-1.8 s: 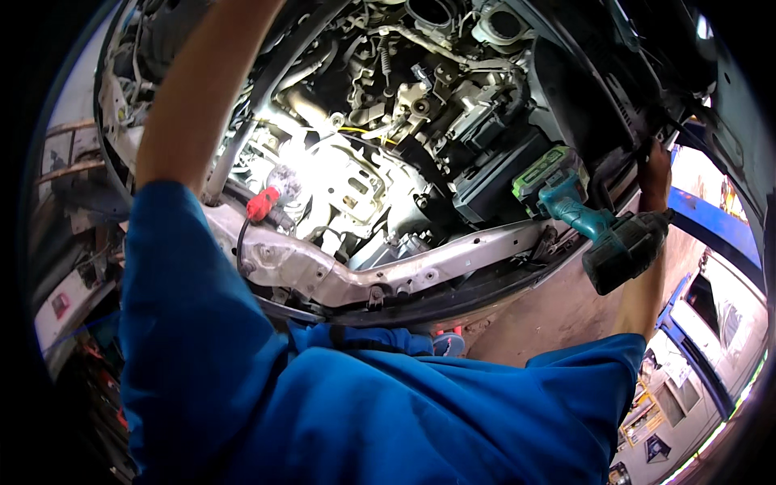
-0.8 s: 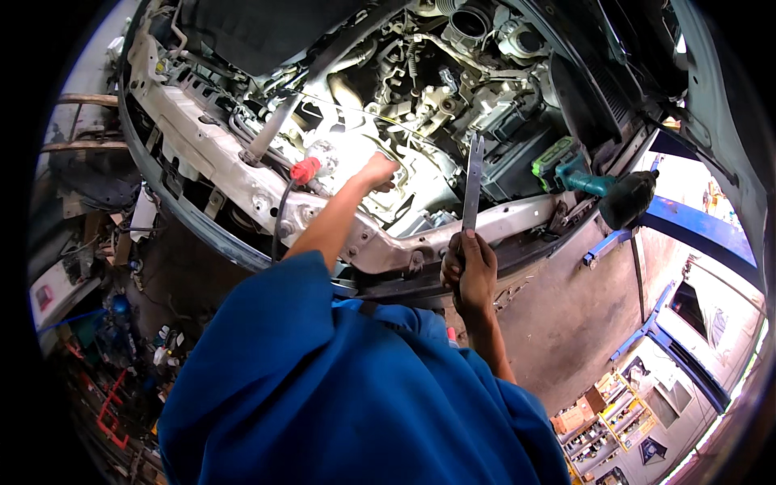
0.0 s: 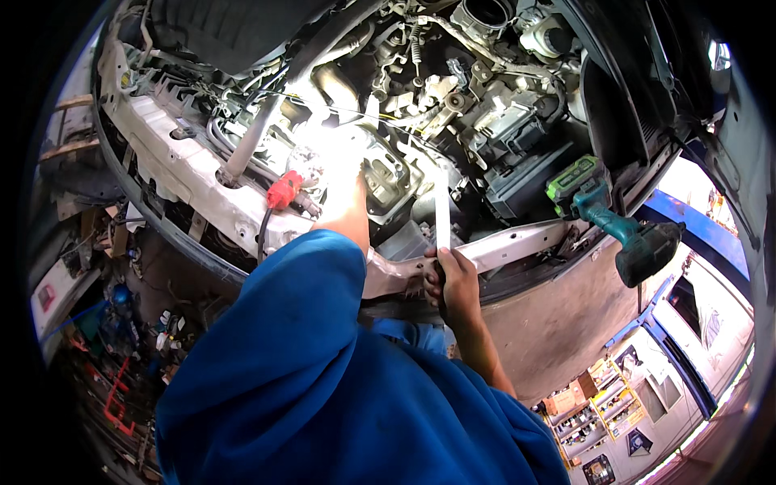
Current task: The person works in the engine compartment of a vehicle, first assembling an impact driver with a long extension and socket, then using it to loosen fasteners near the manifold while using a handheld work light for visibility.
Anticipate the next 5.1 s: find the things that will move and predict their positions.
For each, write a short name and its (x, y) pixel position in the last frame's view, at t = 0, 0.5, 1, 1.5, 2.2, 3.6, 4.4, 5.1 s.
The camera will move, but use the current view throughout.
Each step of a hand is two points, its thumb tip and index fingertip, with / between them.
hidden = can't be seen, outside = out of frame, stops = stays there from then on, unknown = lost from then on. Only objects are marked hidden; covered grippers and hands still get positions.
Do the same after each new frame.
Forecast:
forked metal clip remover tool: (443, 230) (427, 212) (432, 210) (423, 200) (462, 185) (415, 190) (439, 182) (445, 169)
perforated metal battery tray: (378, 170) (351, 145) (375, 140) (368, 144) (414, 130) (371, 149) (381, 158) (395, 148)
left hand: (376, 144)/(384, 151) (395, 145)/(407, 150) (388, 153)/(397, 160) (385, 158)/(388, 162) (441, 152)/(425, 141) (376, 155)/(383, 159) (397, 150)/(411, 154) (386, 114)/(397, 109)
right hand: (444, 251)/(430, 258) (430, 215)/(422, 215) (432, 216)/(425, 220) (418, 189)/(420, 197) (445, 191)/(450, 200) (428, 200)/(429, 200) (451, 197)/(449, 193) (440, 176)/(440, 173)

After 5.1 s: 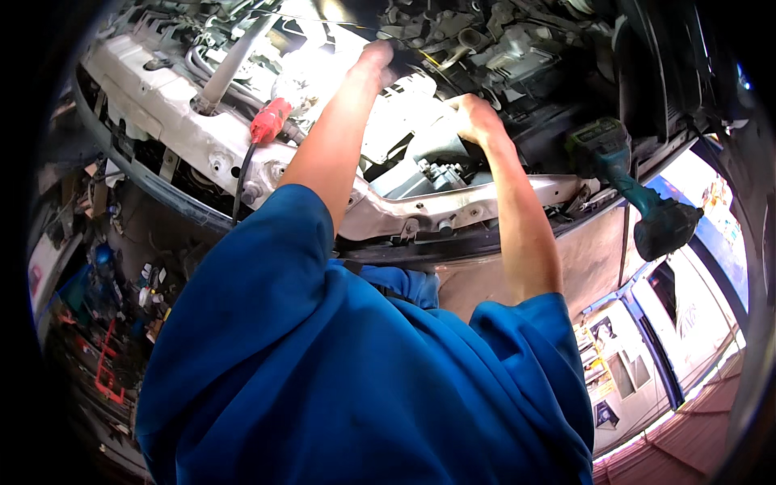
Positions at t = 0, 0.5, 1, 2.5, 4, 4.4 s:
forked metal clip remover tool: (453, 107) (490, 119) hidden hidden (473, 138) (492, 113)
perforated metal battery tray: (400, 79) (397, 63) (400, 61) (415, 74) (387, 88) (386, 85)
left hand: (395, 42)/(407, 39) (392, 38)/(407, 45) (387, 80)/(389, 82) (418, 97)/(412, 93) (367, 69)/(382, 68) (370, 63)/(391, 66)
right hand: (448, 112)/(447, 111) (506, 136)/(509, 134) (421, 69)/(438, 58) (422, 72)/(426, 66) (484, 155)/(482, 146) (500, 145)/(500, 128)

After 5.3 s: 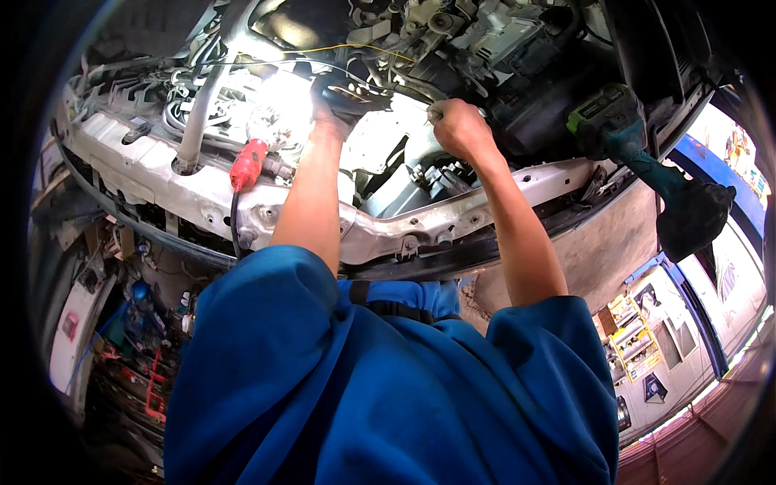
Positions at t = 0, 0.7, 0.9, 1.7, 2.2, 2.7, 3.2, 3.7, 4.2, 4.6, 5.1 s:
forked metal clip remover tool: (427, 107) (420, 100) (421, 105) (420, 97) (419, 92) (413, 94) (415, 98) (399, 80) (414, 94) (411, 90) (387, 80)
left hand: (327, 76)/(352, 77) (327, 77)/(344, 79) (328, 81)/(345, 81) (322, 75)/(348, 73) (325, 74)/(352, 70) (329, 77)/(350, 79) (339, 80)/(358, 77) (358, 84)/(372, 82) (331, 77)/(356, 75) stops
right hand: (441, 120)/(435, 120) (428, 114)/(433, 116) (423, 115)/(432, 117) (444, 124)/(443, 127) (443, 118)/(444, 121) (437, 116)/(438, 121) (430, 121)/(433, 126) (423, 83)/(429, 85) (434, 118)/(434, 119) (432, 112)/(434, 116) (417, 89)/(422, 93)

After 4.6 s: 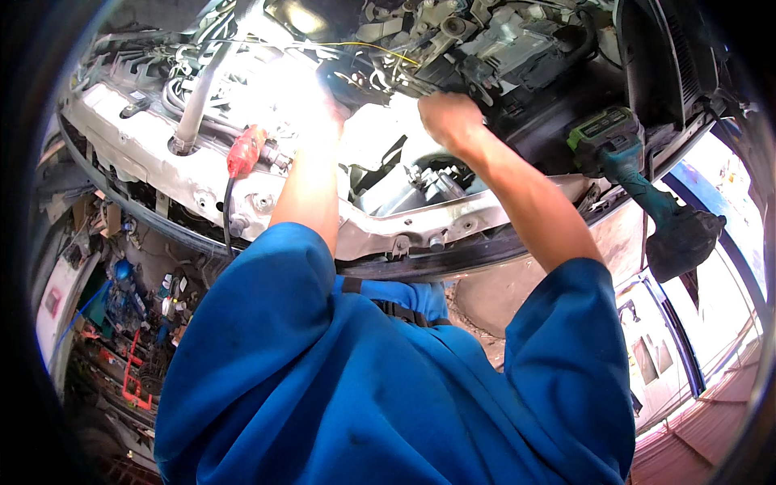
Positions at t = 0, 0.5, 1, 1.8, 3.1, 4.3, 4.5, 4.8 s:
forked metal clip remover tool: (415, 91) (392, 78) (401, 84) (416, 95) (385, 149) (423, 171) (449, 82) (392, 85)
perforated metal battery tray: (347, 81) (353, 83) (355, 91) (352, 89) (332, 87) (218, 172) (239, 121) (210, 180)
left hand: (334, 68)/(359, 67) (336, 71)/(362, 72) (396, 140)/(388, 127) (383, 106)/(379, 104) (367, 88)/(372, 96) (292, 143)/(291, 147) (292, 127)/(291, 129) (271, 133)/(284, 134)
right hand: (434, 115)/(435, 119) (420, 90)/(425, 95) (421, 103)/(421, 92) (425, 121)/(427, 116) (384, 131)/(383, 137) (422, 169)/(415, 172) (423, 123)/(428, 129) (401, 111)/(409, 106)

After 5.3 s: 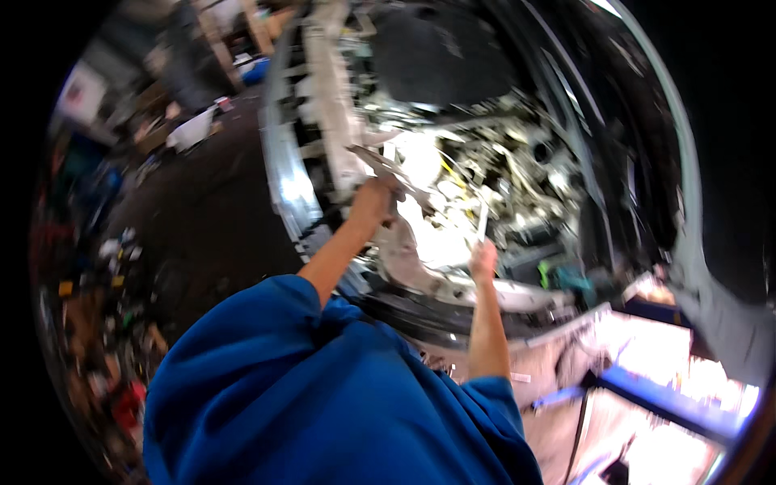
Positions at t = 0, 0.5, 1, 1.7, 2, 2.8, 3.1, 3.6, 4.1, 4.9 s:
forked metal clip remover tool: (483, 226) (481, 246) (493, 232) (465, 241) (475, 244) (477, 245) (467, 249) (488, 277) (481, 298) (479, 310)
perforated metal battery tray: (390, 173) (191, 271) (256, 322) (293, 372) (303, 356) hidden hidden hidden hidden hidden
left hand: (398, 182)/(404, 197) (221, 272)/(238, 277) (250, 315)/(251, 312) (305, 319)/(307, 318) (275, 323)/(280, 323) (285, 304)/(289, 307) (293, 243)/(297, 241) (437, 228)/(434, 227) (442, 231)/(442, 233) (446, 207)/(441, 209)
right hand: (480, 242)/(477, 243) (474, 246)/(476, 256) (489, 243)/(488, 246) (481, 250)/(484, 250) (472, 253)/(472, 250) (472, 253)/(472, 257) (456, 268)/(463, 266) (474, 297)/(478, 291) (467, 308)/(472, 300) (469, 308)/(469, 306)

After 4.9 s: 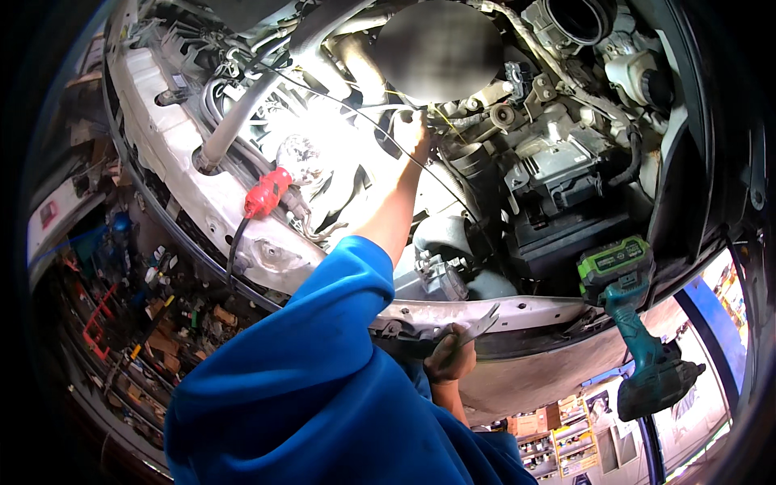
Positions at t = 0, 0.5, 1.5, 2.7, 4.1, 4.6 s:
forked metal clip remover tool: (469, 333) (471, 338) (464, 350) (464, 338) stops
left hand: (425, 115)/(419, 117) (431, 116)/(428, 119) (435, 112)/(424, 109) (435, 112)/(428, 117) (441, 149)/(435, 140) (436, 150)/(427, 138)

